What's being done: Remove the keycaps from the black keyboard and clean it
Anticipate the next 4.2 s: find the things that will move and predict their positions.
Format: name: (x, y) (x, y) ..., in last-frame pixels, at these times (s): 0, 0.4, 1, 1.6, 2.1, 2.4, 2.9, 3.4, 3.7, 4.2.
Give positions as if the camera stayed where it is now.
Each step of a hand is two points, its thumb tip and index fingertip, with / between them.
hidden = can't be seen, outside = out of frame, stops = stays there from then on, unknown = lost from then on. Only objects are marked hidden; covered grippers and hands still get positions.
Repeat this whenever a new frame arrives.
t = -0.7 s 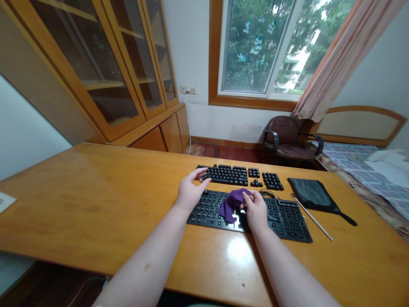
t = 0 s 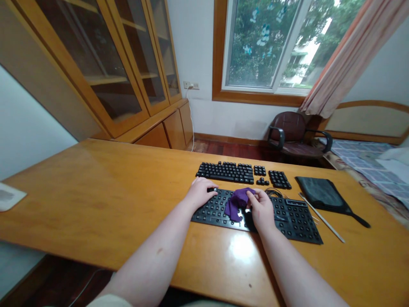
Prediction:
left hand: (216, 193)/(218, 188) (217, 190)/(218, 187) (217, 192)/(218, 188) (217, 188)/(216, 191) (214, 186)/(215, 188) (215, 167)/(215, 168) (221, 162)/(222, 161) (222, 162)/(223, 162) (226, 157)/(226, 157) (233, 194)/(236, 191)

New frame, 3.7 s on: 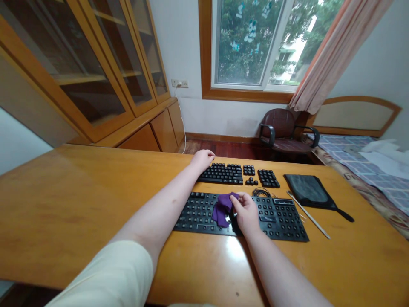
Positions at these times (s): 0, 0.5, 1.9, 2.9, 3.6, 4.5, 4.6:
left hand: (214, 158)/(215, 159) (219, 198)/(223, 195) (221, 204)/(224, 200) (219, 200)/(223, 197) (221, 204)/(221, 199) stops
right hand: (231, 196)/(233, 198) (229, 199)/(230, 198) (227, 203)/(224, 207) (225, 203)/(222, 206) (226, 202)/(225, 201) (227, 202)/(226, 210) (225, 204)/(224, 209)

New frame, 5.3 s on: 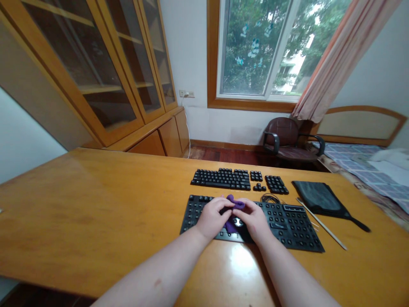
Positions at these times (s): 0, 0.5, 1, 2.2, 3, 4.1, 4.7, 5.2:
black keycap: hidden hidden (226, 206) (228, 205) (210, 185) (211, 200) hidden hidden
left hand: (231, 210)/(236, 207) (231, 212)/(233, 201) (230, 208)/(230, 206) (230, 207)/(232, 204) (211, 189)/(214, 184) (218, 201)/(220, 200) (218, 199)/(220, 199) (217, 196)/(219, 193)
right hand: (233, 211)/(233, 203) (234, 207)/(232, 205) (234, 207)/(232, 199) (239, 203)/(239, 201) (239, 203)/(238, 202) (237, 204)/(238, 202) stops

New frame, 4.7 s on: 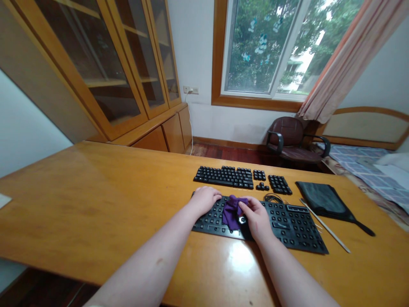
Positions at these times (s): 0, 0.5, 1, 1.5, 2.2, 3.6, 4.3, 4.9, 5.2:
left hand: (220, 196)/(222, 197) (219, 194)/(222, 191) (220, 165)/(221, 165) (224, 166)/(223, 166) (238, 184)/(237, 182) (234, 201)/(238, 195) (237, 202)/(236, 200) (237, 202)/(235, 198) (230, 197)/(234, 197)

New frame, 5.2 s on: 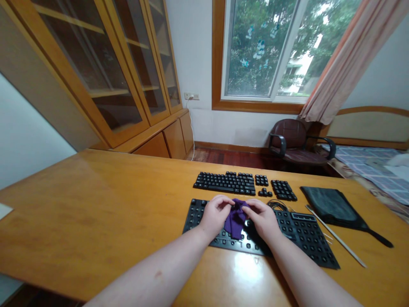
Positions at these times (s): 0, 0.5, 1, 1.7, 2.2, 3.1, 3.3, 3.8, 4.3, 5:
left hand: (231, 204)/(235, 205) (238, 210)/(236, 201) (238, 209)/(237, 200) (238, 211)/(233, 195) (238, 210)/(233, 196) (238, 214)/(240, 208) (239, 215)/(240, 208) (237, 216)/(238, 207) (236, 217)/(239, 209) (237, 214)/(242, 212)
right hand: (242, 207)/(241, 206) (238, 213)/(235, 205) (237, 216)/(236, 205) (237, 218)/(237, 211) (238, 215)/(237, 210) (238, 214)/(240, 207) (241, 209)/(243, 209) (242, 210)/(240, 205) (241, 209)/(242, 211) (243, 207)/(247, 211)

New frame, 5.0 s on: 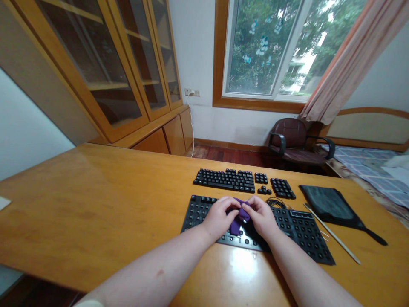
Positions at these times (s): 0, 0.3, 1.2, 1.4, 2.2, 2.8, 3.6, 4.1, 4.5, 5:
black keycap: (237, 208) (238, 207) (239, 195) (239, 191) (233, 195) (229, 197) (226, 197) hidden hidden hidden
left hand: (237, 211)/(241, 209) (238, 211)/(240, 207) (238, 199)/(241, 187) (238, 194)/(244, 183) (231, 186)/(228, 182) (231, 204)/(239, 192) (229, 201)/(233, 195) (230, 204)/(234, 199) (230, 202)/(231, 203) (227, 190)/(228, 192)

